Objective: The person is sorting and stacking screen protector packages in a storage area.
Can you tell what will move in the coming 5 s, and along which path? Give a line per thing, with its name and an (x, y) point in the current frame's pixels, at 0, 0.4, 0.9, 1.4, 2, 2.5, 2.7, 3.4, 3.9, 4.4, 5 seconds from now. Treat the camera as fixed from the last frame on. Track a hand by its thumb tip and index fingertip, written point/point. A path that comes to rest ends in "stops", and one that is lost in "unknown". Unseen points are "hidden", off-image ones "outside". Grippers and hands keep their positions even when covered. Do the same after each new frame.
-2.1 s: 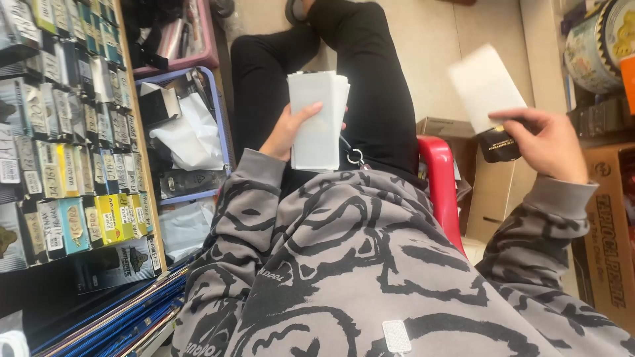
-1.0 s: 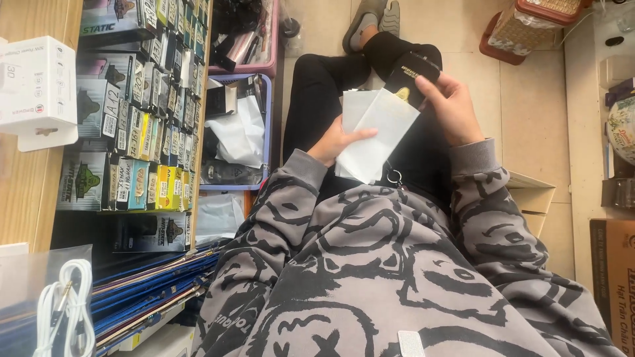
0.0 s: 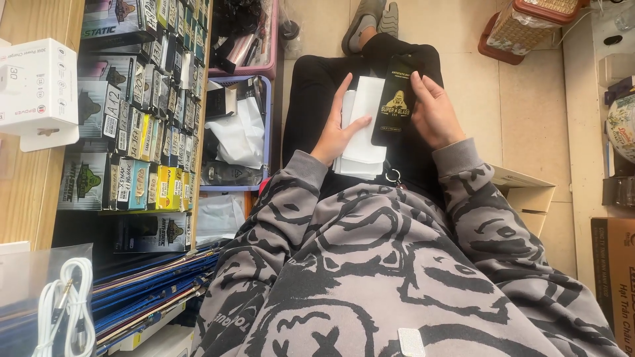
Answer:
stack of white paper sleeves: (357, 137) (359, 140) (361, 147) (362, 150) (359, 144) (361, 149) (360, 150) (359, 149) (356, 143) (359, 150) (358, 148)
black screen protector with gold logo: (398, 102) (397, 103) (404, 91) (399, 86) (379, 67) (394, 83) (390, 78) (390, 83) (371, 67) (390, 82) (386, 78)
white paper sleeve: (366, 119) (369, 117) (372, 96) (366, 96) (349, 84) (361, 92) (358, 92) (358, 92) (343, 85) (358, 91) (353, 90)
left hand: (371, 117)/(349, 76) (370, 115)/(362, 83) (361, 110)/(368, 117) (370, 120)/(370, 118) (360, 102)/(363, 116) (372, 114)/(369, 125) (369, 110)/(367, 123) (363, 115)/(362, 118) (351, 105)/(350, 107) (363, 114)/(364, 117) (366, 106)/(364, 122)
right hand: (409, 68)/(406, 79) (408, 75)/(407, 85) (426, 66)/(428, 88) (422, 66)/(416, 77) (379, 108)/(361, 103) (412, 75)/(425, 41) (379, 99)/(373, 71) (412, 75)/(427, 40) (372, 128)/(357, 114) (414, 72)/(419, 43) (369, 114)/(357, 91)

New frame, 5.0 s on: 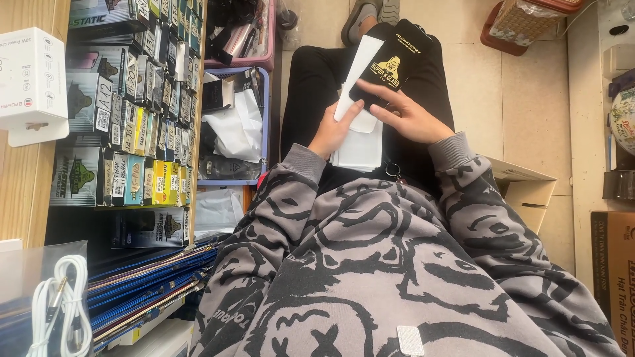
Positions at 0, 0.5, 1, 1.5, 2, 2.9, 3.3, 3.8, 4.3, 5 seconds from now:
black screen protector with gold logo: (388, 69) (396, 79) (385, 66) (391, 73) (378, 62) (395, 71) (395, 71) (387, 91) (446, 39) (403, 69)
white paper sleeve: (353, 81) (362, 88) (352, 81) (357, 84) (345, 78) (361, 89) (359, 84) (360, 116) (371, 123) (375, 127)
left hand: (367, 99)/(364, 114) (372, 106)/(368, 119) (363, 97)/(364, 110) (363, 106)/(365, 109) (354, 99)/(357, 99) (365, 106)/(367, 107) (365, 106)/(367, 106) (360, 95)/(374, 100) stops
right hand: (370, 107)/(358, 83) (421, 57)/(435, 23) (370, 107)/(355, 95) (423, 59)/(426, 29) (376, 108)/(358, 95) (400, 70)/(404, 59) (404, 70)/(402, 61) (375, 83)/(391, 93) (447, 50)/(447, 51) (405, 72)/(406, 65)

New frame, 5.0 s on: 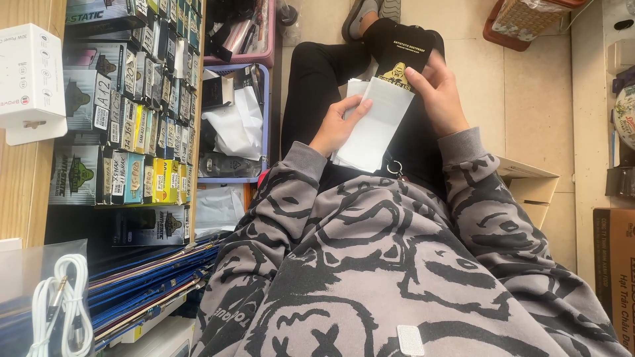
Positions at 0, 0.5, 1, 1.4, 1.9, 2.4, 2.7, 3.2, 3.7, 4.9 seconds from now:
stack of white paper sleeves: (355, 129) (354, 129) (355, 127) (367, 125) (371, 125) (371, 126) (366, 126) (361, 124) (363, 128) (359, 138)
black screen protector with gold logo: (405, 65) (396, 67) (390, 84) hidden hidden hidden hidden hidden hidden hidden
white paper sleeve: (376, 125) (373, 124) (370, 123) (442, 80) (510, 190) (480, 196) hidden hidden hidden hidden
left hand: (368, 105)/(375, 101) (366, 103)/(373, 102) (364, 99)/(370, 100) (365, 99)/(375, 104) (374, 104)/(384, 104) (373, 105)/(383, 105) (365, 106)/(378, 104) (365, 112)/(372, 100) (367, 107)/(364, 83) (382, 119)/(378, 107)
right hand: (406, 69)/(407, 61) (401, 79)/(408, 51) (388, 94)/(389, 88) (478, 63)/(490, 44) (536, 198)/(540, 198) (475, 206)/(485, 212) (466, 198)/(465, 197) (433, 59)/(427, 55) (392, 83)/(394, 76) (421, 61)/(415, 69)

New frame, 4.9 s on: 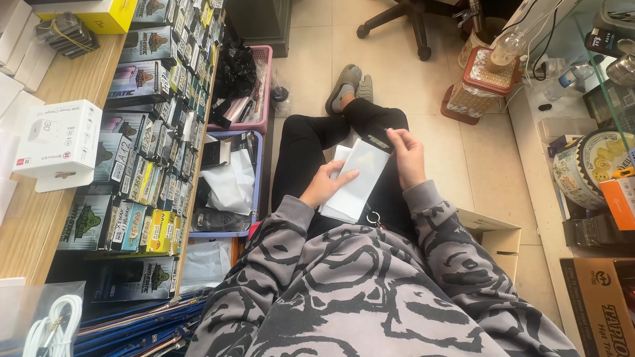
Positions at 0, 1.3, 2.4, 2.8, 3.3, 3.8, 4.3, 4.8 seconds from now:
black screen protector with gold logo: (378, 142) (374, 145) (371, 147) (368, 141) (368, 142) (360, 134) (364, 140) (370, 145)
white paper sleeve: (357, 178) (347, 168) (346, 169) (343, 165) (344, 165) (340, 161) (341, 164) (344, 167)
left hand: (362, 174)/(358, 165) (352, 162)/(351, 162) (350, 162)/(351, 161) (347, 159)/(348, 158) (346, 159)/(348, 158) (341, 153)/(344, 155) (345, 157)/(347, 157) (348, 160)/(350, 159)
right hand: (390, 130)/(386, 136) (385, 129)/(382, 131) (387, 132)/(389, 109) (359, 161)/(346, 153) (374, 141)/(369, 120) (362, 162)/(350, 159) (365, 150)/(359, 127) (373, 138)/(369, 119)

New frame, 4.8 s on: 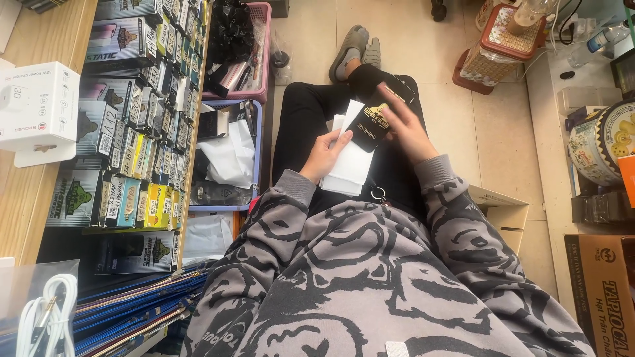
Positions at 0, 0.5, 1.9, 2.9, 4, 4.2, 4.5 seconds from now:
right hand: (382, 109)/(378, 87) (360, 139)/(350, 123) (389, 108)/(381, 90) (387, 107)/(387, 81) (386, 110)/(387, 83) (367, 137)/(355, 122) (367, 142)/(355, 141)

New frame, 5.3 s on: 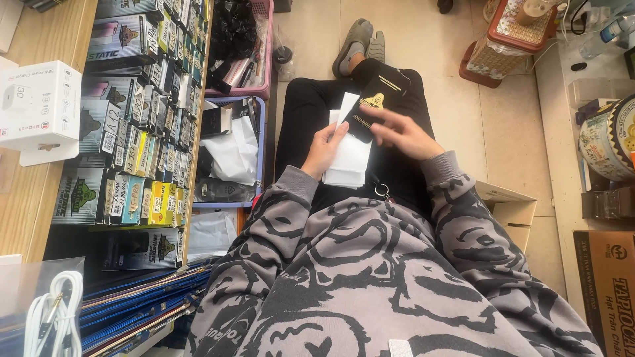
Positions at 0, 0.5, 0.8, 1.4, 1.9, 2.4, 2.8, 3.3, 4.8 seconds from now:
black screen protector with gold logo: (375, 104) (373, 101) (382, 110) (382, 107) (379, 106) (380, 107) (380, 110) (403, 83) (371, 107)
white paper sleeve: (348, 134) (348, 133) (352, 138) (352, 137) (351, 135) (354, 141) (351, 151) stops
right hand: (373, 126)/(362, 108) (377, 121)/(365, 121) (399, 98)/(409, 68) (376, 117)/(365, 105) (398, 99)/(404, 88) (382, 107)/(383, 106) (382, 105)/(395, 119) (407, 91)/(407, 85) (388, 105)/(381, 94)

